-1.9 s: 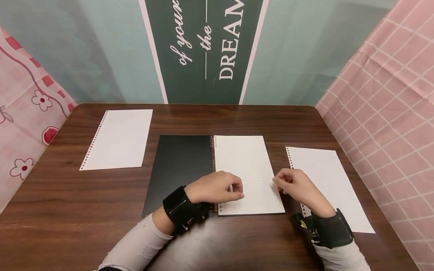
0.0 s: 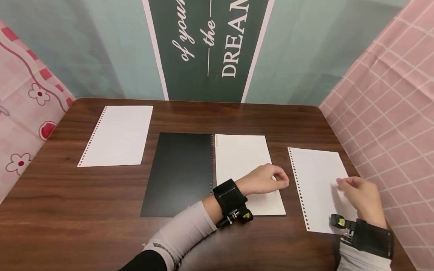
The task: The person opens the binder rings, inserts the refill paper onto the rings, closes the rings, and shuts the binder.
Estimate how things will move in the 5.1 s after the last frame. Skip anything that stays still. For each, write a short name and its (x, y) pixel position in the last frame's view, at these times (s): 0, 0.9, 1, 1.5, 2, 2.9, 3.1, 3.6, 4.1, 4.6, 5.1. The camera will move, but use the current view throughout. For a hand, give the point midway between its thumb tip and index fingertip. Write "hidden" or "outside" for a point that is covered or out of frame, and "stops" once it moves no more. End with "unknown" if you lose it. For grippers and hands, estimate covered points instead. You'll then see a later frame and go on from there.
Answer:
white hole-punched refill sheet: (324, 187) (324, 187) (324, 187) (325, 187) (323, 188) (320, 184) (319, 184) (323, 180) (319, 176) (333, 178) (328, 180)
left hand: (294, 187) (294, 183) (293, 183) (293, 176) (292, 171) (288, 164) (291, 166) (297, 177) (296, 182) (299, 180) (293, 177)
right hand: (350, 183) (349, 187) (349, 187) (352, 187) (346, 190) (342, 188) (340, 188) (341, 188) (338, 185) (359, 181) (365, 177)

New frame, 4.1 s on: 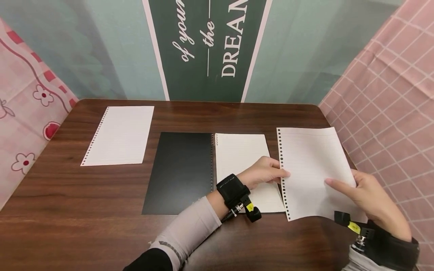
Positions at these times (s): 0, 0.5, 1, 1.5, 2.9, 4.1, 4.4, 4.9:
white hole-punched refill sheet: (316, 172) (329, 172) (324, 174) (307, 168) (271, 164) (249, 169) stops
left hand: (295, 179) (297, 177) (292, 174) (279, 168) (242, 161) (225, 164) stops
right hand: (337, 182) (357, 178) (363, 173) (344, 167) (303, 157) (280, 163) stops

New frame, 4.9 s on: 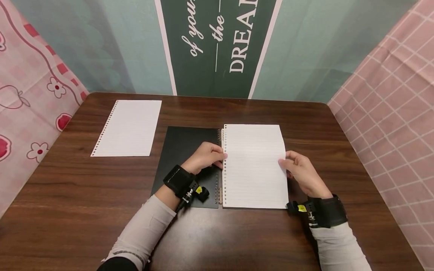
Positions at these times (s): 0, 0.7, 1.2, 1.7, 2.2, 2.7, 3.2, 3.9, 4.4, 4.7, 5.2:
left hand: (231, 158) (229, 157) (228, 157) (228, 157) (227, 158) (224, 153) (225, 135) (228, 137) stops
right hand: (286, 160) (285, 156) (281, 159) (276, 160) (271, 163) (269, 166) (270, 169) (270, 165) (272, 165) (271, 168) (264, 172)

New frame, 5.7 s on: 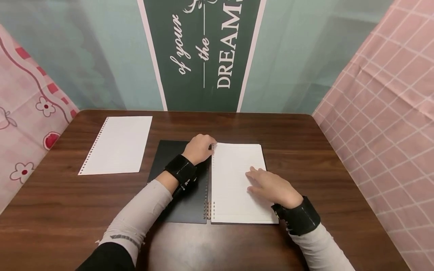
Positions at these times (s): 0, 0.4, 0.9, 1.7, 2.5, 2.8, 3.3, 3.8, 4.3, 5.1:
left hand: (219, 149) (218, 149) (221, 153) (225, 162) (218, 212) (221, 208) (222, 209) (223, 211) (219, 189) (177, 154)
right hand: (254, 182) (251, 185) (253, 186) (256, 188) (256, 188) (256, 191) (256, 191) (258, 182) (263, 168) (240, 153)

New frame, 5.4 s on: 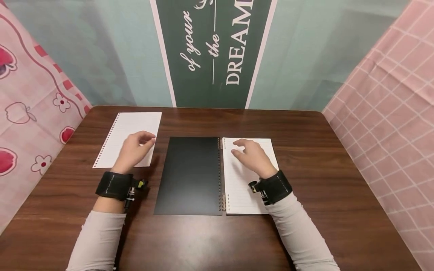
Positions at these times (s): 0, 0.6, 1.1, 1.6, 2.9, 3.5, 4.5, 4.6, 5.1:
white hole-punched refill sheet: (131, 138) (131, 138) (131, 138) (131, 138) (133, 138) (137, 139) (139, 128) (140, 126) (145, 119)
left hand: (156, 138) (130, 138) (121, 143) (112, 150) (114, 152) (110, 155) (102, 131) (102, 129) (105, 124)
right hand: (238, 147) (226, 146) (215, 146) (209, 136) (186, 145) (185, 150) (186, 146) (184, 147) (180, 149)

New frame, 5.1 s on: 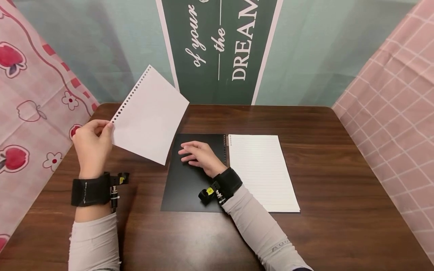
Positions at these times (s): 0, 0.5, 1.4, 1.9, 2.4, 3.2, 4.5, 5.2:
white hole-punched refill sheet: (150, 117) (157, 115) (174, 122) (178, 125) (184, 128) (202, 130) (220, 141) (231, 147)
left hand: (111, 122) (116, 121) (134, 124) (139, 125) (146, 130) (167, 144) (192, 166) (204, 176)
right hand: (186, 147) (183, 148) (195, 136) (200, 137) (207, 135) (226, 137) (249, 141) (261, 147)

